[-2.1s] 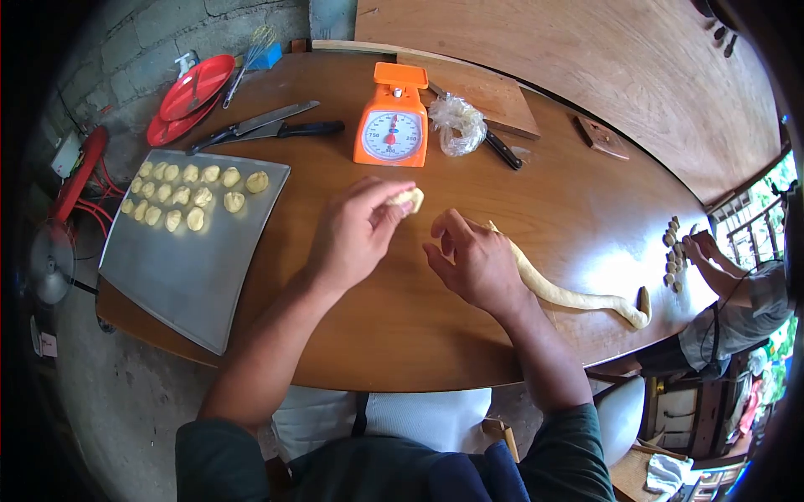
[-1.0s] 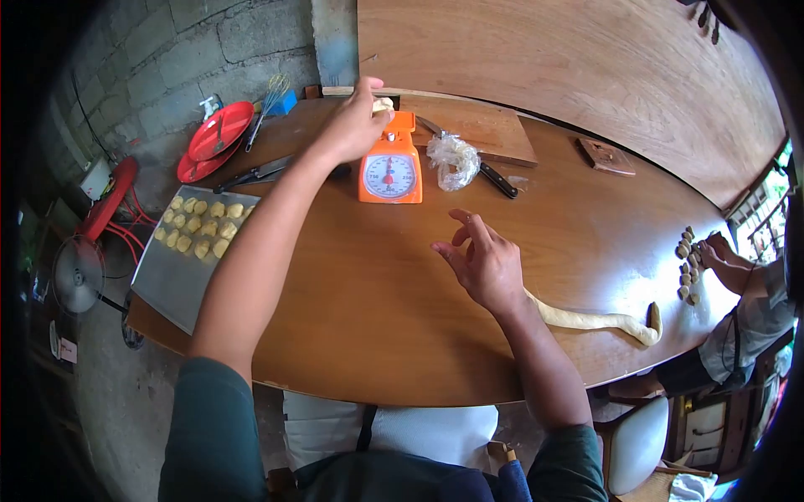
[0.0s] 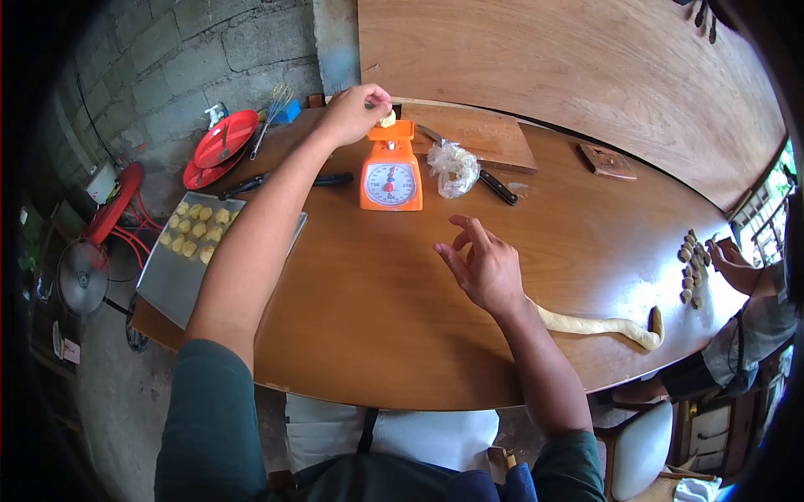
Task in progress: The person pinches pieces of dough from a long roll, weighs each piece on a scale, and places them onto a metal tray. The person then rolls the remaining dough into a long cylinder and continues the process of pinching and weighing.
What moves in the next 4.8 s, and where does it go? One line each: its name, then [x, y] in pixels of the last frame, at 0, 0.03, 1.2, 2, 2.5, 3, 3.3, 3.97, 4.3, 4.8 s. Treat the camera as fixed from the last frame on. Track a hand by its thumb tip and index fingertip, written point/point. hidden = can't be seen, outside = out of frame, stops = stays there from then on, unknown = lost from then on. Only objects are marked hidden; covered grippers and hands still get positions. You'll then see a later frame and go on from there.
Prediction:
small pale dough piece: [387, 118] [387, 119] [395, 122] [398, 123] [376, 137] [224, 245] [247, 264] stops
long dough roll: [578, 325] [578, 325] [578, 325] [578, 325] [578, 325] [578, 325] [578, 325] [553, 320] [539, 322] [526, 311]
left hand: [388, 107]/[384, 102] [389, 109]/[384, 103] [390, 102]/[386, 102] [399, 121]/[393, 110] [372, 129]/[371, 126] [221, 246]/[219, 238] [242, 264]/[243, 256] [431, 317]/[436, 268] [432, 306]/[425, 272] [405, 269]/[402, 271]
right hand: [437, 248]/[455, 224] [437, 248]/[455, 224] [437, 249]/[454, 226] [438, 249]/[454, 226] [437, 250]/[451, 226] [436, 247]/[448, 228] [438, 245]/[449, 227] [457, 299]/[454, 274] [433, 304]/[429, 287] [415, 296]/[429, 274]

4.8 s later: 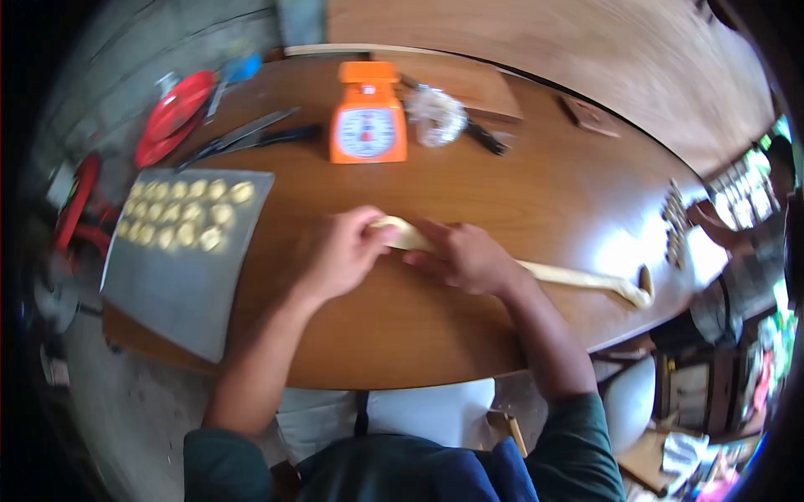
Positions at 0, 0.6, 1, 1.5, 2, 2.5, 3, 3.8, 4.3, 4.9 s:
long dough roll: [525, 270] [496, 238] [479, 243] [498, 246] [470, 308] [453, 331] [455, 322] [464, 272] [498, 279] [479, 280]
left hand: [394, 229]/[389, 232] [334, 193]/[333, 205] [334, 206]/[329, 212] [307, 199]/[308, 202] [192, 152]/[220, 147] [88, 202]/[95, 219] [53, 265]/[61, 283] [221, 188]/[209, 191] [295, 260]/[285, 252] [276, 291]/[278, 269]
right hand: [408, 261]/[420, 233] [475, 255]/[492, 254] [561, 270]/[570, 263] [654, 293]/[660, 286] [653, 360]/[657, 346] [642, 365]/[645, 362] [657, 282]/[650, 292] [669, 284]/[669, 289] [666, 302]/[665, 304] [663, 302]/[662, 296]

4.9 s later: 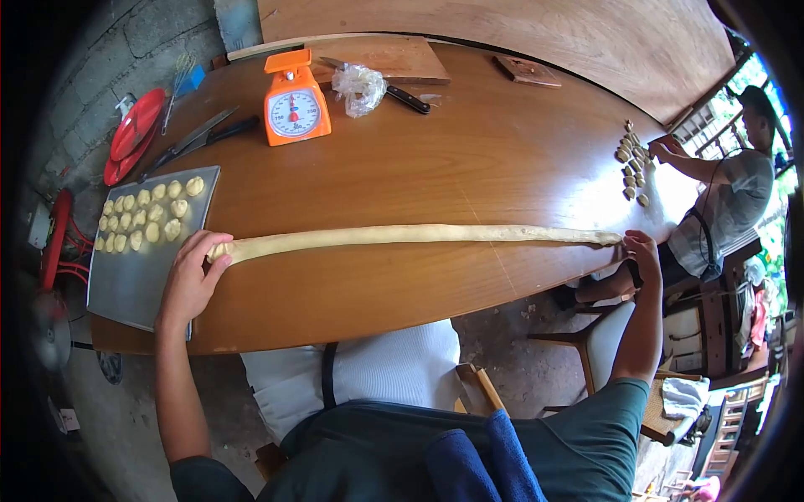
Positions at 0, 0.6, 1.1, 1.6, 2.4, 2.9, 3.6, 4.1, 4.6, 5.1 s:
long dough roll: [421, 233] [432, 232] [396, 246] [424, 244] [454, 244] [448, 245] [453, 242] [443, 246] [446, 246] [444, 209]
left hand: [225, 260]/[225, 241] [286, 252]/[267, 237] [255, 277]/[231, 267] [229, 263]/[218, 254] [233, 271]/[229, 260] [237, 278]/[235, 242] [227, 243]/[223, 236] [240, 270]/[236, 254] [347, 292]/[352, 238] [330, 192]/[327, 172]
right hand: [626, 238]/[625, 233] [509, 244]/[519, 221] [586, 209]/[590, 223] [620, 223]/[619, 239] [628, 208]/[631, 221] [615, 241]/[622, 236] [650, 234]/[649, 233] [619, 230]/[624, 221] [369, 293]/[376, 233] [373, 171]/[395, 144]

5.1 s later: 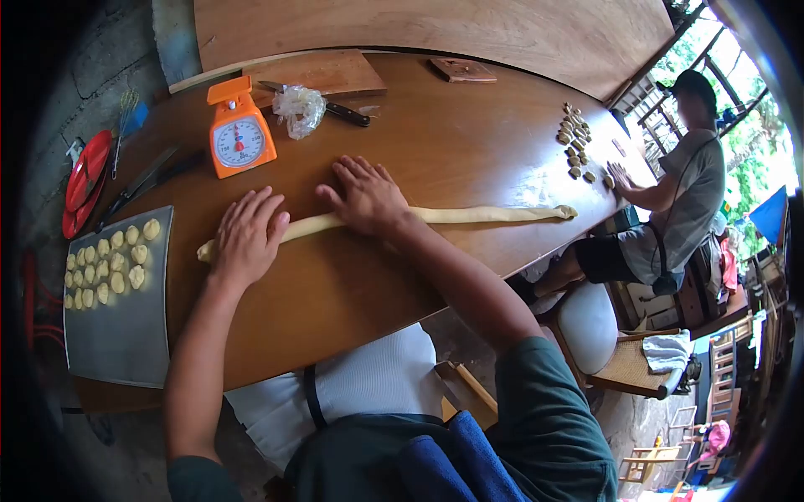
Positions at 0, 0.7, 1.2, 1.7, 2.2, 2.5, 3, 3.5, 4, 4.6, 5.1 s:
long dough roll: [396, 217] [380, 230] [380, 263] [371, 253] [406, 242] [405, 241] [416, 239] [412, 235] [413, 236] [421, 235] [435, 234]
left hand: [284, 218]/[279, 198] [222, 290]/[214, 281] [192, 310]/[187, 307] [184, 306]/[185, 292] [350, 297]/[349, 247] [306, 306]/[307, 252] [346, 296]/[331, 238] [334, 243]/[332, 213] [307, 259]/[302, 217] [304, 298]/[307, 249] [267, 280]/[253, 276]
right hand: [322, 190]/[340, 161] [437, 225]/[448, 212] [560, 206]/[562, 221] [570, 173]/[576, 185] [374, 291]/[379, 239] [458, 242]/[467, 208] [428, 218]/[439, 195] [439, 204]/[443, 184] [450, 223]/[460, 203] [487, 217]/[491, 198] [496, 229]/[504, 224]

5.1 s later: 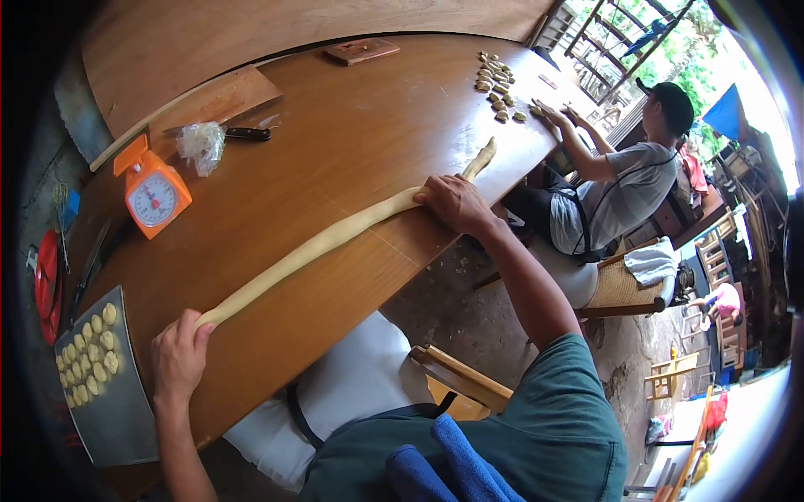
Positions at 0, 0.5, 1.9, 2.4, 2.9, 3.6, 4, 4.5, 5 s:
long dough roll: [352, 226] [315, 235] [357, 230] [354, 226] [349, 226] [324, 231] [325, 234] [314, 236] [322, 234]
small brownish dough lump: [519, 117] [519, 117] [499, 114] [504, 114] [516, 116] stops
left hand: [208, 324]/[196, 324] [169, 350]/[162, 352] [172, 338]/[167, 328] [172, 338]/[167, 328] [173, 338]/[168, 328] [206, 330]/[197, 294] [214, 320]/[198, 311] [193, 338]/[179, 334] [181, 334]/[173, 316]
right hand: [421, 200]/[429, 191] [424, 138]/[438, 149] [499, 111]/[498, 103] [509, 111]/[504, 109] [577, 60]/[590, 50] [357, 217]/[355, 186] [235, 319]/[222, 273] [313, 194]/[309, 169] [430, 143]/[431, 143]

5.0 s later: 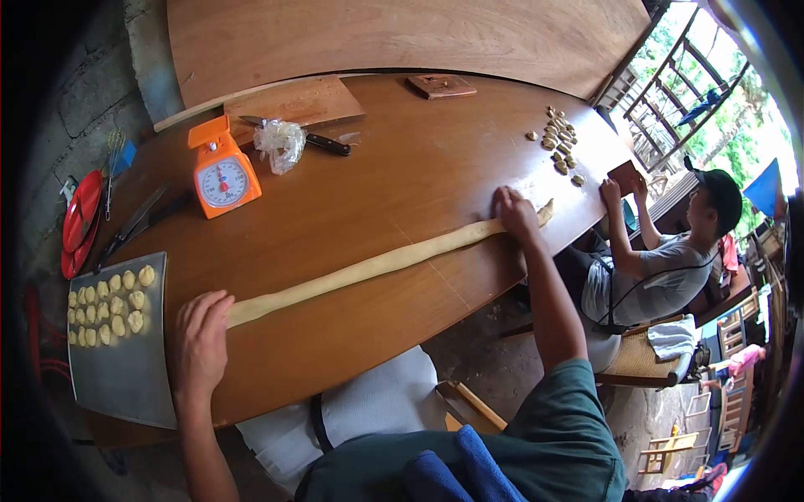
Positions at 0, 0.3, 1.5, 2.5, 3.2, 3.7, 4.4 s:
long dough roll: [389, 261] [402, 258] [353, 270] [346, 270] [322, 278] stops
left hand: [229, 321]/[224, 302] [327, 313]/[320, 270] [320, 338]/[307, 285] [262, 321]/[253, 284] [195, 328]/[200, 314] [223, 301]/[196, 282] [217, 337]/[198, 294]
right hand: [498, 195]/[498, 194] [343, 284]/[339, 249] [329, 335]/[322, 278] [346, 297]/[336, 257] [402, 253]/[398, 243] stops

